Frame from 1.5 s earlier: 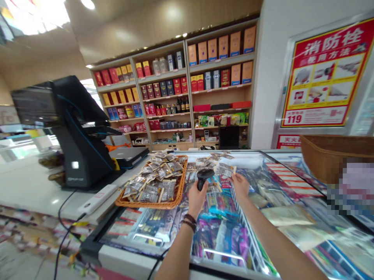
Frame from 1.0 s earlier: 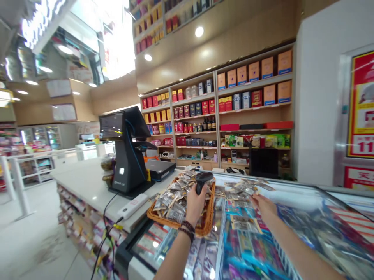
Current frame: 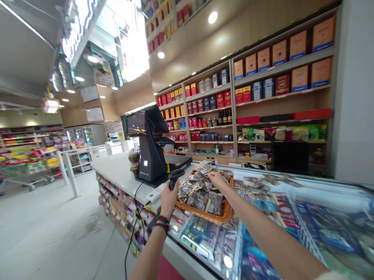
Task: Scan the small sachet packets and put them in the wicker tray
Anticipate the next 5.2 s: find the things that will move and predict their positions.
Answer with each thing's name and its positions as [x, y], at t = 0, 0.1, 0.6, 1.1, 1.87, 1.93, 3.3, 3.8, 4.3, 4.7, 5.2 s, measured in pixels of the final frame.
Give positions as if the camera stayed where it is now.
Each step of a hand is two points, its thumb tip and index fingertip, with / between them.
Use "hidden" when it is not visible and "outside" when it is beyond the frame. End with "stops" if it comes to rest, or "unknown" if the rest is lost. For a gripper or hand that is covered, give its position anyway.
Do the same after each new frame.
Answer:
black handheld barcode scanner: [175, 177] [175, 177] [177, 178] [197, 174] [257, 200] [257, 199] [244, 188] [190, 169] [187, 172] [185, 175] [239, 178]
small clear sachet packet: hidden hidden hidden hidden [281, 205] [282, 204] hidden [229, 168] [198, 175] hidden hidden
left hand: [179, 179]/[177, 186] [179, 180]/[177, 187] [181, 181]/[179, 188] [201, 178]/[199, 186] [264, 207]/[260, 214] [264, 207]/[260, 214] [250, 194]/[247, 202] [195, 172]/[193, 179] unknown

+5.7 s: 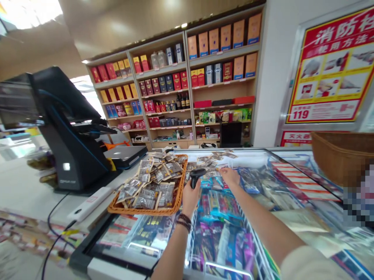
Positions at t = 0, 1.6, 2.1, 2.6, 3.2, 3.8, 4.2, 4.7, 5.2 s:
black handheld barcode scanner: [196, 176] [194, 169] [134, 162] [131, 175] [192, 169] [196, 176] [202, 176] [210, 180] [210, 182]
small clear sachet packet: [214, 168] [222, 168] [181, 158] hidden hidden hidden hidden hidden hidden
left hand: [201, 178]/[199, 184] [198, 174]/[195, 181] [140, 166]/[140, 174] [137, 180]/[136, 190] [197, 173]/[196, 180] [201, 180]/[198, 181] [207, 182]/[204, 186] [215, 187]/[210, 191] [215, 187]/[209, 194]
right hand: [219, 169]/[220, 172] [225, 167]/[229, 170] [185, 157]/[189, 159] [179, 171]/[183, 179] [221, 164]/[221, 168] unknown

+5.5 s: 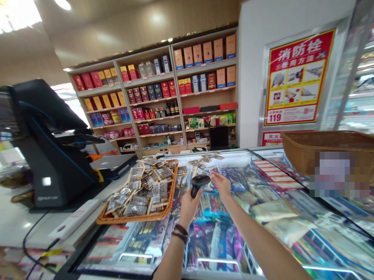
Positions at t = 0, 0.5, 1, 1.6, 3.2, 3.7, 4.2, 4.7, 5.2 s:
black handheld barcode scanner: [199, 183] [185, 175] [115, 177] [123, 188] [188, 178] [193, 179] stops
small clear sachet packet: [205, 173] [206, 179] [168, 166] hidden hidden hidden hidden hidden hidden
small clear sachet packet: hidden hidden hidden hidden hidden [214, 187] [210, 181] [213, 175] [214, 174]
left hand: [202, 187]/[198, 195] [189, 179]/[186, 187] [122, 180]/[120, 191] [130, 191]/[128, 203] [191, 182]/[190, 185] [196, 186]/[193, 187] [196, 185]/[194, 187] [195, 187]/[193, 193] [197, 188]/[195, 194]
right hand: [210, 173]/[211, 173] [212, 173]/[214, 174] [173, 162]/[177, 162] [177, 174]/[179, 174] [207, 176]/[206, 176] [216, 192]/[215, 184] [214, 180]/[216, 180] [221, 178]/[221, 179] [222, 178]/[223, 178]

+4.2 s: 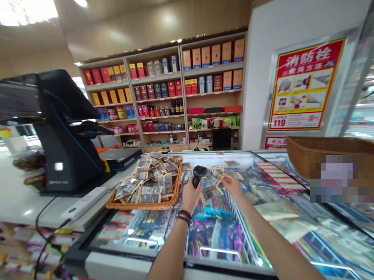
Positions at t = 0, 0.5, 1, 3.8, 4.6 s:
black handheld barcode scanner: [199, 173] [197, 174] [199, 175] [206, 174] hidden
small clear sachet packet: [213, 178] [217, 172] [219, 171] hidden hidden
small clear sachet packet: hidden [211, 192] [211, 192] [224, 183] [230, 176]
left hand: [201, 179]/[198, 182] [200, 181]/[198, 186] [202, 182]/[199, 187] [210, 179]/[206, 185] unknown
right hand: [218, 177]/[220, 177] [225, 175]/[225, 176] [227, 174]/[226, 176] [226, 186]/[229, 185] [234, 180]/[236, 179]

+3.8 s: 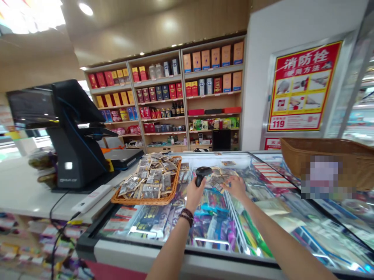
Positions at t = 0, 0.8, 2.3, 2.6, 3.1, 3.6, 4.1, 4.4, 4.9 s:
black handheld barcode scanner: [202, 173] hidden hidden hidden [190, 162] [209, 173] [212, 174] [218, 177] [216, 176]
small clear sachet packet: [218, 182] [223, 175] [152, 165] hidden hidden hidden hidden hidden hidden
small clear sachet packet: hidden hidden hidden hidden hidden [221, 180] [229, 172] [224, 174] [225, 177]
right hand: [222, 185]/[224, 184] [228, 179]/[231, 178] [162, 166]/[160, 169] [175, 167]/[173, 170] [232, 169]/[231, 170] [228, 181]/[230, 181] [233, 174]/[235, 176] [229, 175]/[228, 175] [229, 174]/[229, 174]

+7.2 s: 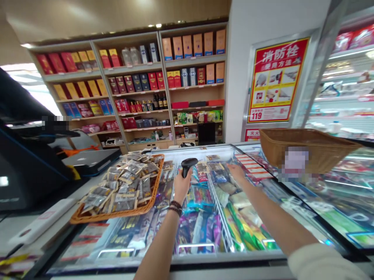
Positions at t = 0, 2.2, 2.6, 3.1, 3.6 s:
black handheld barcode scanner: [188, 165] hidden [84, 166] [105, 172] [176, 160]
small clear sachet packet: [216, 166] [187, 150] [134, 155] hidden hidden

